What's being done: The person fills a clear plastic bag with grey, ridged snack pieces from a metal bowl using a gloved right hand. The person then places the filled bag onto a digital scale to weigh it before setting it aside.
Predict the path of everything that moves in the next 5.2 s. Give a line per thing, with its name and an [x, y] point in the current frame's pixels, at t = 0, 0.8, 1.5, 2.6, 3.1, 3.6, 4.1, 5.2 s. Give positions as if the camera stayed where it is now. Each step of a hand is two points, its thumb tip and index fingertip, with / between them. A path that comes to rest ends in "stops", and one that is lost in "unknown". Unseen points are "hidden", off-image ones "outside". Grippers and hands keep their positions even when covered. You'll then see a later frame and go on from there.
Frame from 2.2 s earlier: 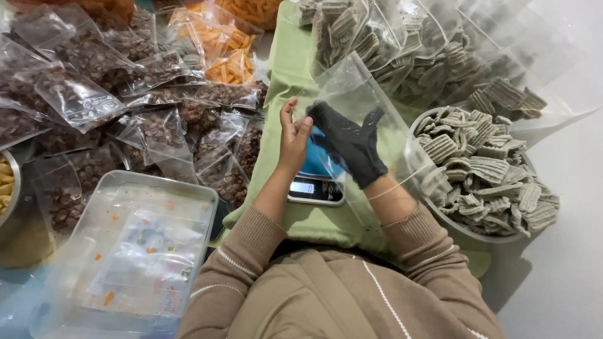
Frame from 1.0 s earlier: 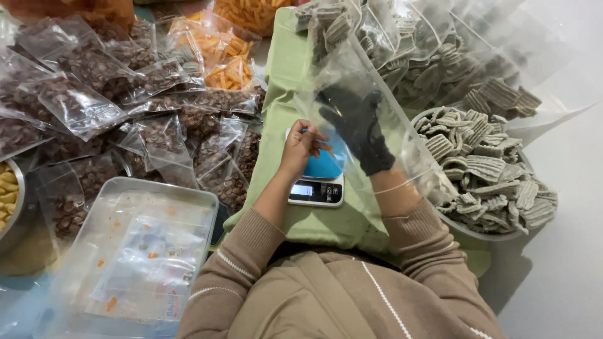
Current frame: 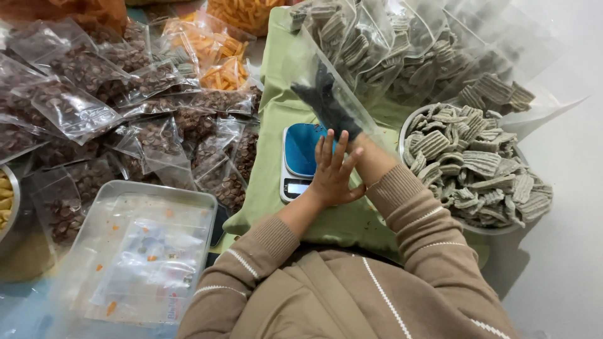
clear plastic zip bag: [341, 102] [372, 118] [397, 131] [401, 136] [418, 137] [419, 142] stops
left hand: [367, 181]/[363, 149] [342, 108]/[379, 97] [402, 96]/[406, 98] [431, 153]/[407, 104] [431, 158]/[409, 105] [433, 164]/[410, 109] [434, 167]/[415, 107] [435, 170]/[419, 108]
right hand: [356, 138]/[344, 127] [360, 151]/[366, 145] [430, 146]/[423, 139] [529, 96]/[567, 60] [456, 159]/[468, 140] [455, 143]/[454, 104] [519, 101]/[505, 93] [453, 159]/[453, 117]

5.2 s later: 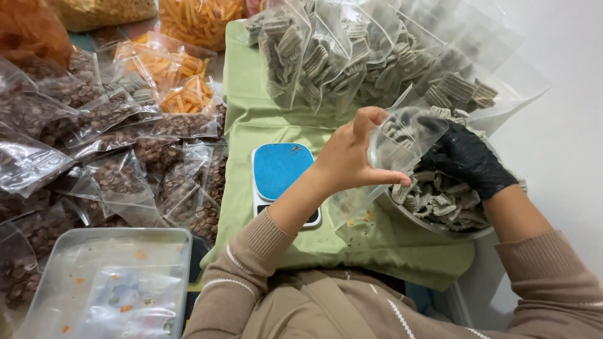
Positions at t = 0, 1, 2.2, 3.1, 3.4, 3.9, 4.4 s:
right hand: [425, 161]/[419, 118] [425, 148]/[415, 130] [425, 147]/[407, 118] [475, 98]/[488, 77] [459, 100]/[464, 78] [434, 150]/[433, 117] [430, 150]/[438, 133]

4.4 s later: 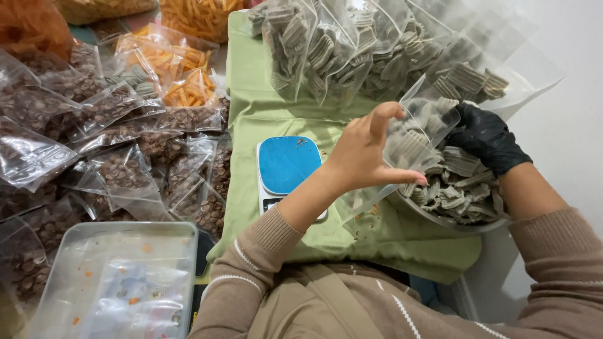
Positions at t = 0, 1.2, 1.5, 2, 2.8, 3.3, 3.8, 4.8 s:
grey ridged snack piece: hidden hidden hidden [460, 106] [427, 111] hidden hidden hidden
right hand: [438, 141]/[447, 124] [451, 139]/[448, 95] [444, 143]/[442, 104] [461, 108]/[460, 97] [436, 108]/[426, 95] [438, 149]/[435, 118] [437, 154]/[442, 151] [460, 102]/[459, 94]

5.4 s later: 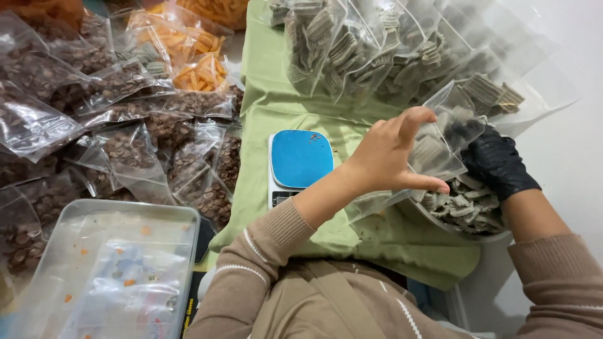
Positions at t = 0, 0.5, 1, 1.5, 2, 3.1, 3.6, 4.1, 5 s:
grey ridged snack piece: hidden hidden hidden hidden [490, 193] [519, 153] [442, 129] hidden hidden
right hand: [460, 147]/[448, 121] [487, 123]/[480, 112] [476, 121]/[485, 95] [482, 209]/[483, 159] [491, 214]/[492, 178] [533, 157]/[546, 149] [463, 130]/[458, 116] [489, 157]/[508, 115] [464, 224]/[465, 183]

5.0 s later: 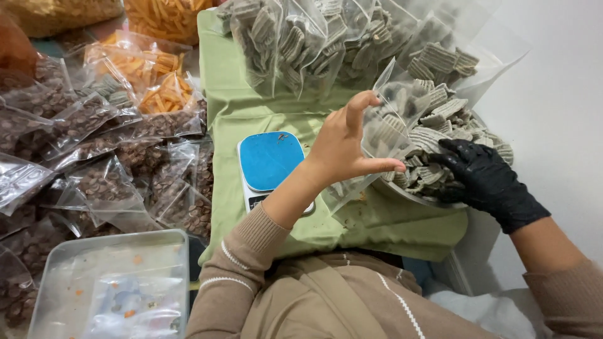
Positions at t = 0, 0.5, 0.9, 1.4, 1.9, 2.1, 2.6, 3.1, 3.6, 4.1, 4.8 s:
grey ridged snack piece: hidden hidden [461, 140] [408, 100] hidden hidden hidden hidden hidden hidden hidden
grey ridged snack piece: hidden hidden hidden hidden hidden hidden hidden [419, 174] [427, 87] hidden hidden
right hand: [441, 193]/[432, 153] [445, 169]/[436, 161] [459, 149]/[455, 133] [418, 108]/[413, 85] [423, 187]/[412, 147] [416, 188]/[408, 156] [424, 185]/[412, 158] [431, 173]/[420, 155] [447, 92]/[458, 72] [409, 120]/[395, 108] [403, 179]/[403, 162]

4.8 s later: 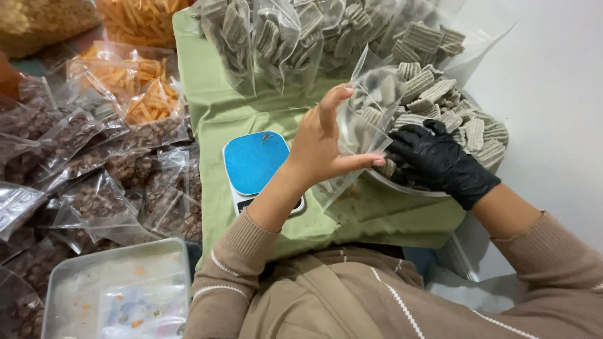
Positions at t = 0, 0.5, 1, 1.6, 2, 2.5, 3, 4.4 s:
grey ridged snack piece: hidden hidden [384, 179] [440, 96] hidden hidden hidden hidden
right hand: [394, 169]/[392, 151] [399, 162]/[394, 143] [393, 192]/[370, 165] [438, 116]/[457, 75] [414, 106]/[450, 75] [340, 232]/[329, 222] [354, 231]/[347, 211] [384, 177]/[384, 157]

